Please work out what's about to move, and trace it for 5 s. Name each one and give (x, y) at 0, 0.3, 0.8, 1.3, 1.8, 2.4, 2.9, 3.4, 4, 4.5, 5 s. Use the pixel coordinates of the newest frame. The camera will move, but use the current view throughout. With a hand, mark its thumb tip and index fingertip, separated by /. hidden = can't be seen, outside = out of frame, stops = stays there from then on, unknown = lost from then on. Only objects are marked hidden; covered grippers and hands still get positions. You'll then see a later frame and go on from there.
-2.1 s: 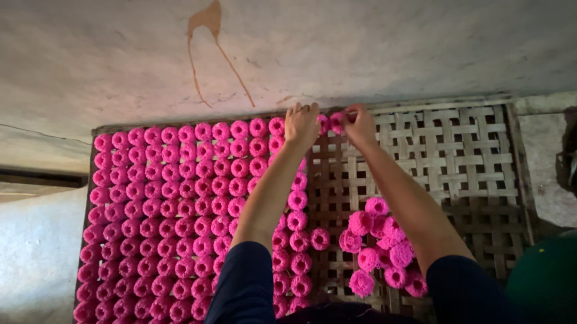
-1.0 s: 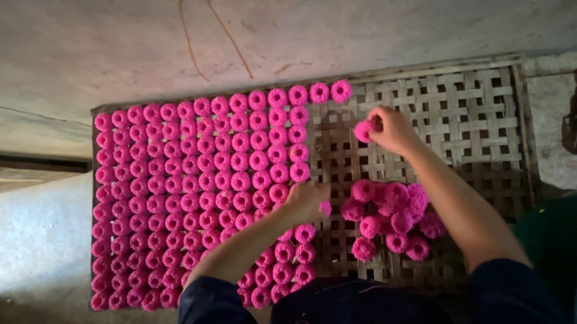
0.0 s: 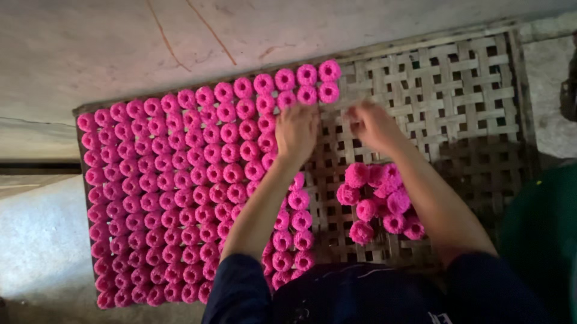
pink ring cracker: hidden hidden (361, 186) (322, 125) (323, 124) (316, 127) stops
pink ring cracker: (357, 175) (358, 173) (360, 117) (345, 117) (342, 119) (338, 125) stops
pink ring cracker: hidden hidden hidden (329, 143) (328, 138) (327, 140) (324, 133) (325, 141) hidden hidden (318, 154)
pink ring cracker: hidden hidden hidden hidden hidden (394, 186) (394, 186) (392, 158) (342, 139) (341, 139) (338, 151)
pink ring cracker: hidden hidden hidden hidden hidden hidden hidden (386, 171) (355, 133) (385, 127) (356, 153)
left hand: (313, 120)/(310, 113) (347, 179)/(345, 165) (363, 181)/(358, 169) (320, 124)/(314, 110) (314, 123)/(319, 115) (311, 122)/(317, 115) (316, 134)/(307, 131) (323, 135)/(311, 135) (333, 136)/(331, 123) (341, 133)/(323, 124) (326, 131)/(320, 125)
right hand: (354, 126)/(349, 116) (361, 173)/(357, 163) (362, 115)/(368, 105) (347, 112)/(357, 106) (340, 132)/(338, 117) (337, 139)/(340, 129) (396, 150)/(387, 143) (388, 150)/(392, 139) (358, 124)/(357, 112) (383, 118)/(395, 107) (358, 141)/(365, 133)

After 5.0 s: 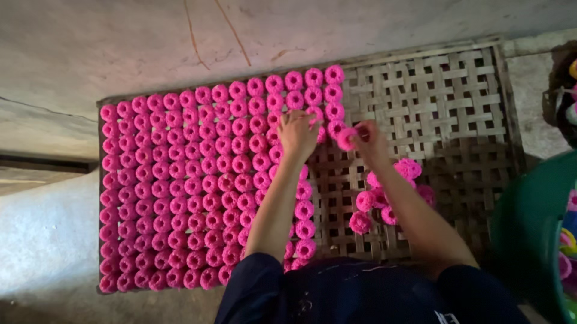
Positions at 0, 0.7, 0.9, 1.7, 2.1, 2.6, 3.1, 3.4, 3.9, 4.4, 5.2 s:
pink ring cracker: (348, 139) (306, 156) (310, 156) (303, 151) stops
pink ring cracker: hidden hidden (369, 181) (320, 147) stops
pink ring cracker: hidden hidden hidden hidden (334, 182) (324, 182) (320, 164) (322, 163) (301, 159) stops
pink ring cracker: hidden hidden hidden hidden (364, 174) (336, 193) (337, 168) (321, 163) stops
pink ring cracker: hidden hidden hidden hidden hidden hidden hidden hidden (364, 176) (305, 180) (323, 167)
pink ring cracker: hidden hidden hidden hidden hidden (410, 159) (410, 159) (410, 159) (404, 140) (327, 174) (342, 162)
pink ring cracker: (361, 222) (361, 222) (361, 222) (361, 222) (361, 222) (361, 222) (361, 222) (361, 222) (361, 222) (361, 222) (338, 218)
left hand: (320, 124)/(315, 119) (305, 150)/(299, 142) (313, 149)/(304, 143) (353, 195)/(351, 176) (334, 188)/(333, 170) (323, 176)/(322, 165) (320, 163)/(314, 154) (325, 161)/(323, 155) (362, 183)/(353, 157) (307, 176)/(302, 171) (343, 216)/(340, 193)
right hand: (351, 136)/(357, 129) (361, 161)/(357, 151) (378, 171)/(371, 161) (380, 150)/(381, 140) (363, 168)/(372, 150) (348, 175)/(349, 166) (339, 153)/(348, 147) (358, 148)/(366, 139) (402, 141)/(411, 127) (331, 169)/(334, 160) (368, 179)/(371, 167)

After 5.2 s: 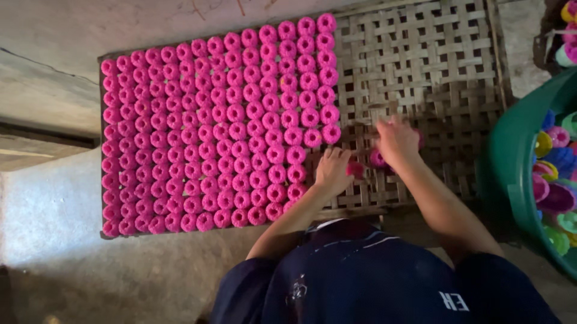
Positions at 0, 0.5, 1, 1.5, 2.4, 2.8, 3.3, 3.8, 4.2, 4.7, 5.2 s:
pink ring cracker: (354, 169) (313, 157) (316, 151) (324, 146) (339, 137) stops
pink ring cracker: hidden (334, 149) (335, 148) (343, 142) (358, 132) stops
pink ring cracker: hidden (388, 149) (388, 149) (388, 149) (343, 164) (338, 163) (338, 154) stops
pink ring cracker: hidden (393, 127) (393, 127) (413, 116) (364, 160) (358, 150) stops
pink ring cracker: (412, 153) (412, 153) (412, 153) (412, 153) (412, 153) (412, 153) (378, 165) (339, 173) stops
pink ring cracker: (432, 134) (432, 134) (432, 134) (432, 134) (432, 134) (432, 134) (432, 134) (432, 134) (438, 110) (326, 176) (322, 173)
left hand: (352, 175)/(351, 152) (319, 161)/(311, 145) (314, 148)/(310, 144) (367, 143)/(368, 137) (344, 166)/(338, 156) (339, 159)/(336, 153) (315, 149)/(315, 141) (317, 154)/(316, 146) (319, 159)/(318, 150) (319, 162)/(318, 154) (335, 192)/(329, 180)
right hand: (377, 139)/(381, 126) (335, 143)/(344, 134) (335, 146)/(341, 136) (410, 114)/(413, 103) (364, 161)/(373, 154) (375, 159)/(379, 151) (382, 171)/(386, 158) (358, 174)/(360, 164) (421, 118)/(439, 111) (336, 199)/(338, 185) (346, 174)/(349, 168)

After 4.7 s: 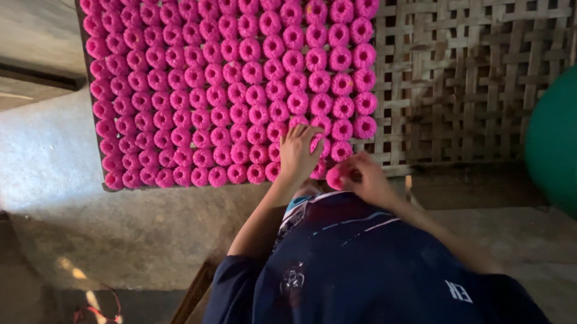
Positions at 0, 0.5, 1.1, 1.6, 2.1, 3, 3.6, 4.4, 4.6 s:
green basin of empty molds: (557, 144) (557, 144) (557, 144) (557, 144) outside (483, 26) (419, 30) (441, 42) (444, 36)
left hand: (322, 141)/(321, 132) (337, 174)/(331, 160) (335, 174)/(333, 165) (329, 157)/(326, 145) (379, 148)/(383, 135) (379, 81)/(370, 64) (343, 108)/(343, 102) (351, 94)/(351, 87) (351, 97)/(351, 90)
right hand: (339, 180)/(341, 165) (351, 155)/(355, 148) (343, 155)/(346, 147) (467, 151)/(476, 148) outside (542, 123)/(551, 99) outside outside outside

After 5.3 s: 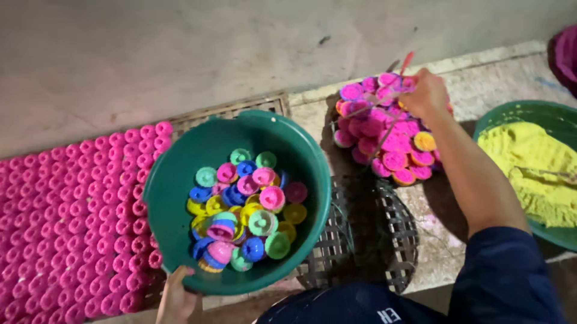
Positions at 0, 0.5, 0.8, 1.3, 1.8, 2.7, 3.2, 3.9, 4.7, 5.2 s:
green basin of empty molds: (237, 202) (226, 191) (256, 172) (339, 131) stops
round woven steamer tray with strings: (388, 129) (367, 113) (334, 136) (241, 186) (123, 241) (127, 236) (90, 213) (45, 227) (290, 172) (412, 91)
yellow plastic mold: hidden hidden hidden hidden hidden (189, 148) (206, 127) stops
left hand: (190, 269)/(191, 262) (183, 261)/(182, 252) (220, 233)/(189, 236) (222, 216)/(237, 201) (41, 307)/(60, 280) (79, 285)/(77, 268) (72, 300)/(33, 285) outside (199, 205)/(210, 184) (199, 224)/(203, 206)
right hand: (402, 93)/(415, 84) (419, 35)/(435, 27) (339, 82)/(349, 70) (231, 120)/(234, 98) (86, 192)/(89, 169) (235, 229)/(241, 208) (232, 319)/(226, 300) (288, 313)/(277, 292) (376, 242)/(380, 210) (457, 81)/(455, 80)

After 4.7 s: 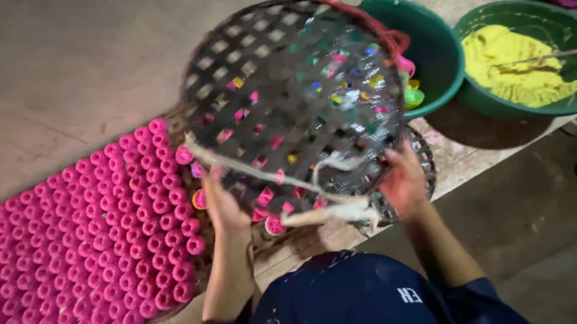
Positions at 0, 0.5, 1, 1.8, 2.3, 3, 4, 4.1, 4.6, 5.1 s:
round woven steamer tray with strings: (293, 108) outside hidden hidden hidden hidden hidden hidden hidden hidden
rectangular woven bamboo tray: (144, 221) (144, 221) (144, 221) (152, 243) (127, 241) (114, 238) stops
yellow plastic mold: (197, 101) (197, 101) (197, 101) (197, 101) (197, 101) (217, 117) (213, 162) (193, 132) (198, 144) (280, 60)
pink mold with pink cracker: (184, 155) (184, 155) (184, 155) (184, 155) (184, 155) (184, 155) (184, 155) (107, 178) (126, 182) (104, 167)
left hand: (215, 167)/(219, 149) (219, 194)/(218, 178) (154, 241)/(145, 231) (162, 214)/(156, 202) (167, 204)/(161, 193) (201, 154)/(191, 148) (197, 177)/(200, 164) (182, 182)/(170, 164) (191, 177)/(172, 165) (196, 166)/(175, 148)
right hand: (392, 158)/(388, 130) outside (245, 118)/(240, 107) (283, 132)/(292, 113) (282, 144)/(291, 135) (236, 116)/(239, 111) (230, 154)/(223, 155) (218, 132)/(213, 119) (206, 159)/(204, 130) (215, 136)/(218, 130)

